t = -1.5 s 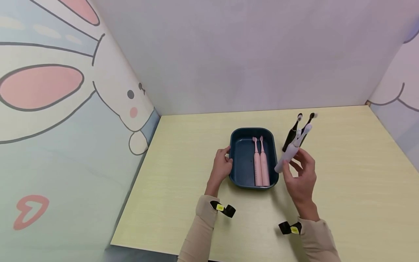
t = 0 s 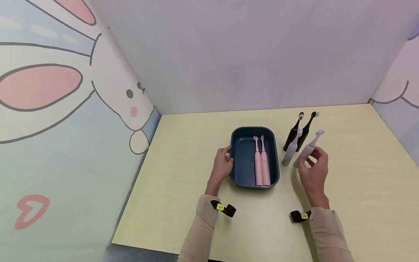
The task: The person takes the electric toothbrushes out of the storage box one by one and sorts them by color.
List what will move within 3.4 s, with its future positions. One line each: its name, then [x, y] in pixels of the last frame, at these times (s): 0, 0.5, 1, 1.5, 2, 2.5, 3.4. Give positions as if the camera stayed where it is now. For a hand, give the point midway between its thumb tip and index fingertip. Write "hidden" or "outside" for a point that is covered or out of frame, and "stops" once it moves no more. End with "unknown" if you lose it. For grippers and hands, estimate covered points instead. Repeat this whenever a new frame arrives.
right hand: [312, 152] [309, 152] [309, 152] [318, 154] [306, 157] [272, 157] [259, 159]

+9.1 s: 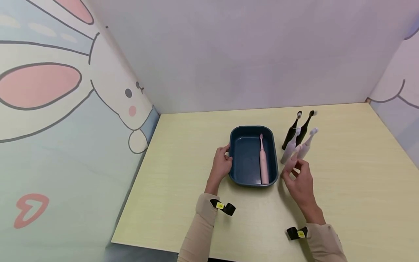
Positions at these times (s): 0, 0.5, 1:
right hand: [293, 167] [293, 167] [302, 169]

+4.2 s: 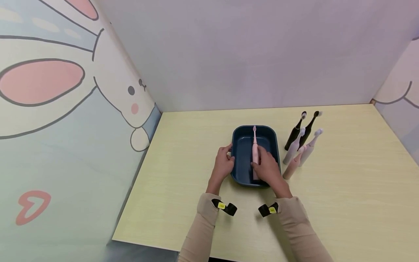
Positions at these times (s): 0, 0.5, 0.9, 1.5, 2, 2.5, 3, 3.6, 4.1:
pink electric toothbrush: [255, 154] [257, 151] [259, 152] [269, 164] [302, 170] [313, 165] [311, 163] stops
right hand: [257, 154] [258, 151] [260, 154] [272, 170] [302, 176] [315, 170] [313, 165] stops

